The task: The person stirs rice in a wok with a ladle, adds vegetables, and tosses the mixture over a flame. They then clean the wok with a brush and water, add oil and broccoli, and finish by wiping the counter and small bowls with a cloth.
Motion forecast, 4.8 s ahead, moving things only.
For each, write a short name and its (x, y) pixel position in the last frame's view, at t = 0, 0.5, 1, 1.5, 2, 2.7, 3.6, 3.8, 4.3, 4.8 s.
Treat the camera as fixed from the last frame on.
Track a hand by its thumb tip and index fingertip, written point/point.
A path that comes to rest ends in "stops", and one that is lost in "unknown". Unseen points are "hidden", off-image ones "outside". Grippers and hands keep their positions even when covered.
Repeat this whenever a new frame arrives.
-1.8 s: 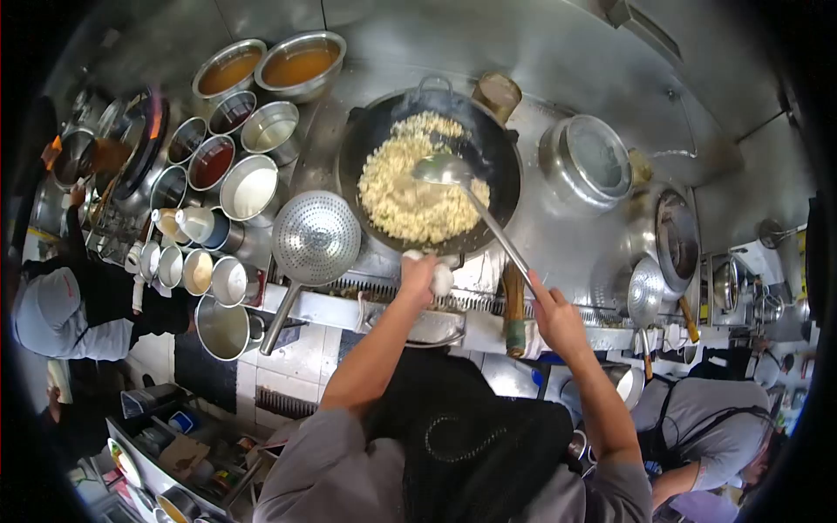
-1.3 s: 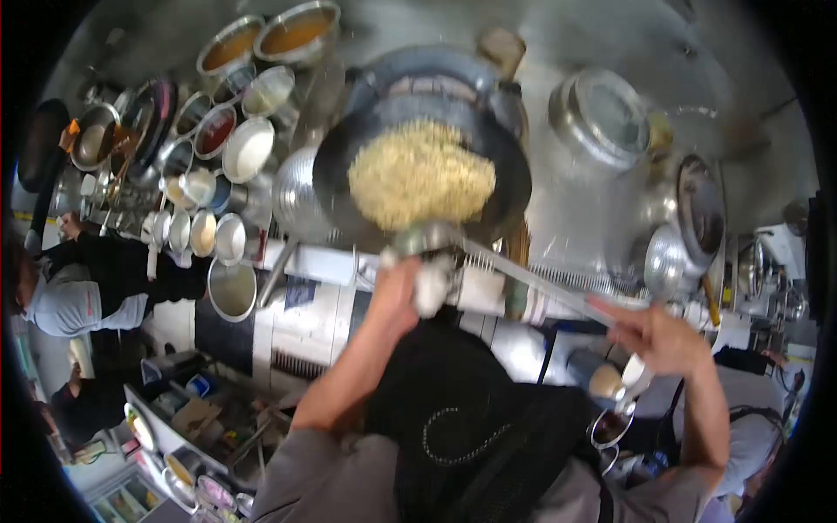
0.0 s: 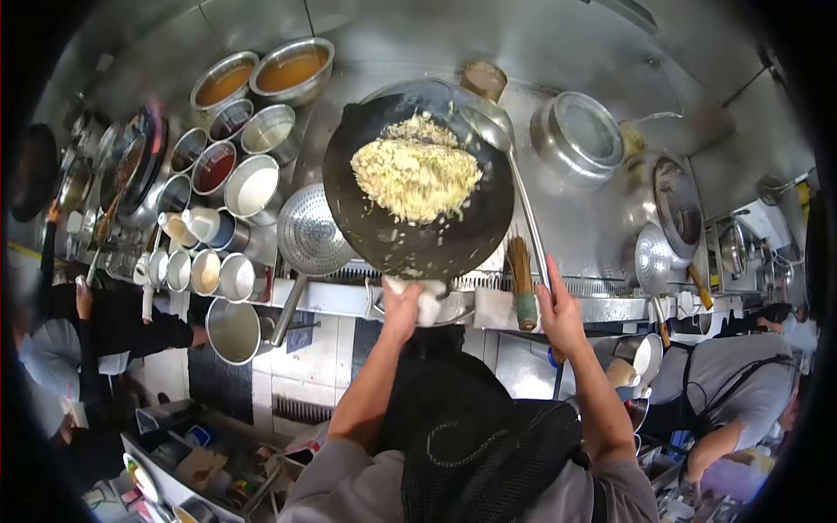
black wok: (418, 186) (423, 194) (432, 196) (447, 213) (506, 301) (485, 345) (485, 365) (483, 371) (399, 461) outside
long steel ladle with wooden handle: (522, 196) (466, 262) (503, 269) (491, 315) (399, 464) (240, 401) outside outside (216, 442) outside
white cloth: (424, 303) (408, 307) (422, 313) (378, 326) (346, 275) (381, 217) (369, 235) (378, 232) (318, 187) (280, 334)
fried rice: (417, 175) (425, 203) (446, 201) (461, 222) (496, 336) (454, 337) (465, 369) (465, 371) (347, 472) outside
left hand: (417, 283)/(406, 265) (409, 284)/(409, 266) (426, 290)/(428, 283) (388, 306)/(390, 303) (355, 285)/(362, 283) (399, 231)/(405, 245) (383, 252)/(411, 268) (398, 252)/(422, 271) (341, 261)/(344, 290) (320, 393)/(295, 387)
right hand: (541, 289)/(552, 253) (493, 269)/(508, 285) (534, 315)/(518, 294) (493, 389)/(498, 349) (310, 491)/(384, 469) (162, 303)/(220, 387) (309, 521)/outside (266, 514)/outside (161, 300)/(144, 350) (100, 369)/(89, 422)

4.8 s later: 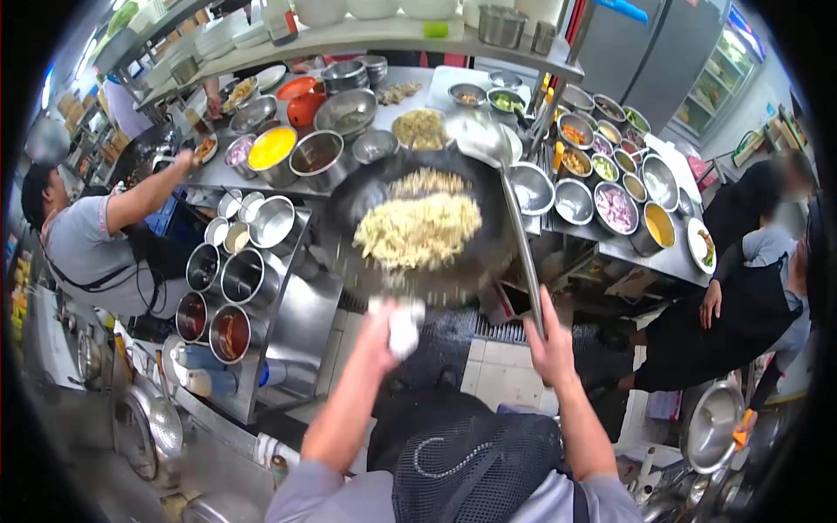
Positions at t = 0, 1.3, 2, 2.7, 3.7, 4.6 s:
black wok: (418, 229) (435, 244) (391, 175) (393, 225) (434, 241) (390, 224)
long steel ladle with wooden handle: (515, 216) (492, 289) (501, 146) (530, 161) (520, 231) (503, 178)
white cloth: (403, 327) (427, 351) (381, 275) (380, 334) (431, 353) (380, 333)
fried rice: (417, 229) (435, 244) (388, 181) (393, 230) (426, 218) (382, 229)
left hand: (392, 298)/(400, 302) (425, 332)/(425, 317) (380, 255)/(379, 241) (381, 312)/(382, 299) (427, 331)/(427, 318) (379, 313)/(380, 298)
right hand: (532, 317)/(548, 281) (527, 319)/(511, 315) (503, 172)/(505, 169) (533, 249)/(550, 219) (520, 308)/(536, 279) (507, 221)/(518, 200)

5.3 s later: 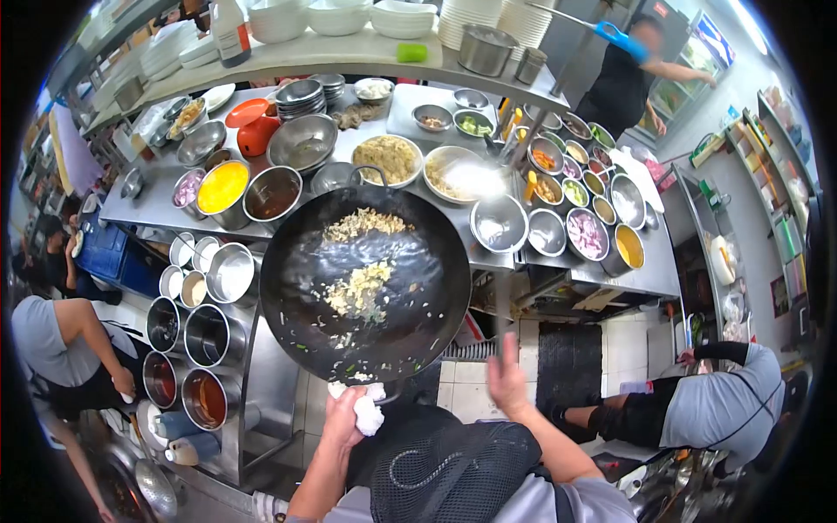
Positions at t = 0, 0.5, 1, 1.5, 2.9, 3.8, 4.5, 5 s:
black wok: (365, 284) (406, 304) (410, 310) (391, 318) (332, 249) outside outside outside
long steel ladle with wooden handle: (500, 255) (553, 280) (505, 300) (454, 375) (428, 187) outside outside outside
white cloth: (366, 411) (412, 425) (435, 439) (402, 441) (393, 353) outside outside outside
fried rice: (360, 288) (408, 309) (396, 275) (383, 323) hidden hidden hidden hidden
left hand: (360, 385)/(360, 370) (394, 389)/(406, 386) (418, 409)/(423, 401) (393, 418)/(386, 399) (374, 348)/(369, 336) outside outside outside
right hand: (490, 357)/(514, 330) (533, 381)/(558, 352) (520, 382)/(529, 351) (505, 397)/(483, 388) (472, 249)/(471, 220) (287, 514)/(270, 512) outside outside

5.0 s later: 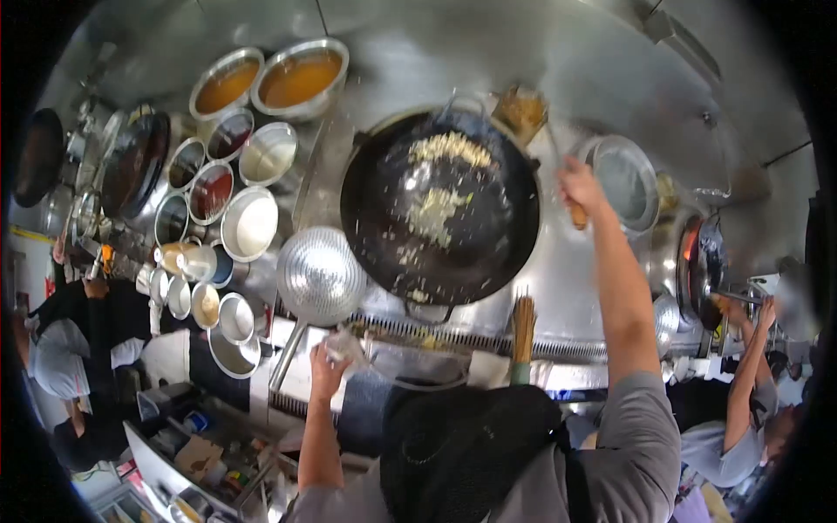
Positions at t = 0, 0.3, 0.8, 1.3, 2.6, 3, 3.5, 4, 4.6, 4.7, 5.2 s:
black wok: (439, 208) (439, 208) (439, 208) (446, 203) (464, 213) (464, 213) (464, 213) (464, 213) (459, 213) stops
long steel ladle with wooden handle: (555, 146) (626, 201) (645, 257) (620, 275) (623, 286) (526, 274) (577, 268) (643, 249) (629, 303) (601, 310) (439, 308)
white cloth: (343, 349) (356, 345) hidden hidden (361, 356) stops
perforated steel skimmer: (318, 281) (318, 281) (318, 281) (318, 281) (447, 230) (446, 169) (304, 217) (330, 283) (326, 272) stops
left hand: (349, 357)/(332, 333) (358, 361)/(335, 325) (462, 259)/(455, 225) (520, 198)/(519, 180) (425, 334)/(415, 335) (438, 275)/(420, 259) (360, 347)/(330, 327) (330, 380)/(329, 367) (473, 324)/(466, 318) (480, 325)/(475, 321) (423, 359)/(411, 345)
right hand: (557, 169)/(559, 159) (620, 255)/(633, 238) (644, 281)/(641, 276) (630, 331)/(629, 299) (639, 321)/(630, 294) (546, 326)/(547, 293) (587, 338)/(593, 308) (638, 260)/(637, 258) (653, 342)/(642, 323) (625, 345)/(613, 324) (520, 359)/(545, 333)

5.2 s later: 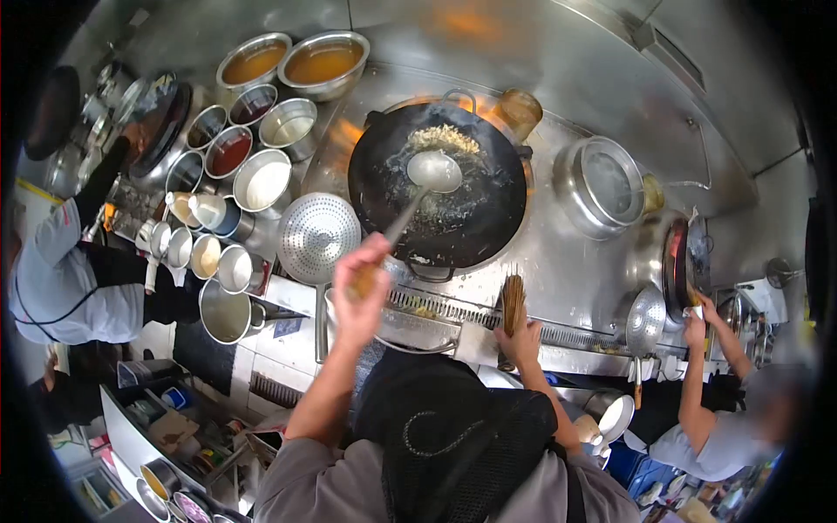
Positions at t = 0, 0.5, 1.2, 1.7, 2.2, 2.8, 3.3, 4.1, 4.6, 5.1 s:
long steel ladle with wooden handle: (403, 220) (352, 208) (331, 194) (357, 198) (357, 188) (368, 181) (382, 202) (396, 207) (403, 229) (421, 215)
bamboo wok brush: (511, 314) (480, 195) (454, 173) (481, 126) (440, 181) (451, 185) (459, 181) (483, 126) (428, 188) (541, 108)
left hand: (388, 270)/(377, 250) (288, 233)/(285, 230) (287, 211)/(277, 213) (280, 218)/(274, 219) (291, 208)/(284, 210) (319, 213)/(303, 210) (326, 261)/(316, 247) (354, 271)/(353, 259) (374, 278)/(383, 280) (380, 277)/(377, 253)
right hand: (498, 328)/(524, 304) (481, 232)/(493, 203) (463, 178)/(472, 172) (488, 164)/(503, 139) (466, 206)/(463, 177) (464, 207)/(469, 185) (474, 205)/(478, 180) (481, 164)/(493, 140) (465, 208)/(465, 177) (527, 139)/(545, 130)

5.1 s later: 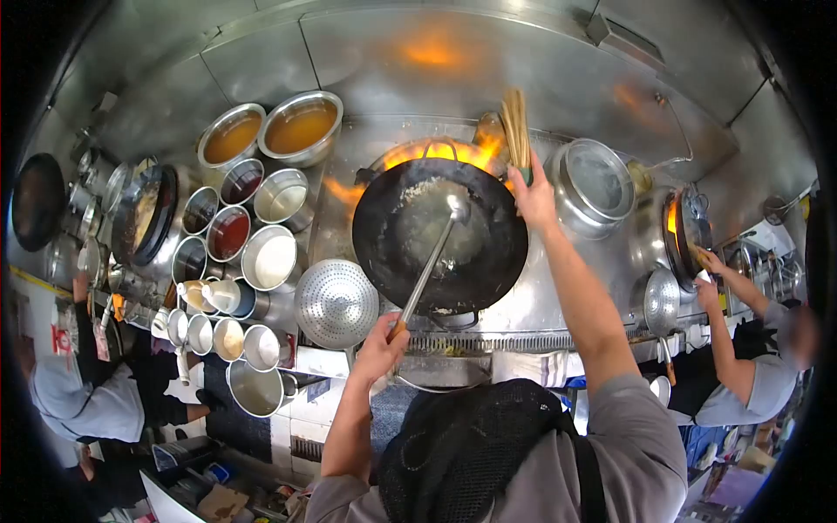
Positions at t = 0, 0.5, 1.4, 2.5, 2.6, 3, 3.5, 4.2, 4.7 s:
long steel ladle with wooden handle: (429, 265) (426, 270) (431, 270) (433, 257) (431, 253) (422, 258) (428, 285) (413, 293) (426, 279)
bamboo wok brush: (518, 136) (485, 217) (508, 209) (534, 137) (522, 188) (528, 167) (528, 164) (435, 240) (537, 129)
left hand: (404, 332)/(396, 310) (409, 332)/(412, 331) (412, 332)/(424, 329) (404, 339)/(388, 323) (397, 338)/(385, 323) (371, 336)/(365, 322) (388, 364)/(379, 348) (398, 349)/(406, 354) (404, 353)/(391, 334)
right hand: (512, 170)/(526, 155) (499, 236)/(501, 210) (509, 240)/(527, 217) (542, 184)/(543, 150) (558, 208)/(546, 181) (574, 204)/(557, 167) (549, 210)/(542, 181) (465, 270)/(458, 238) (535, 181)/(552, 147)

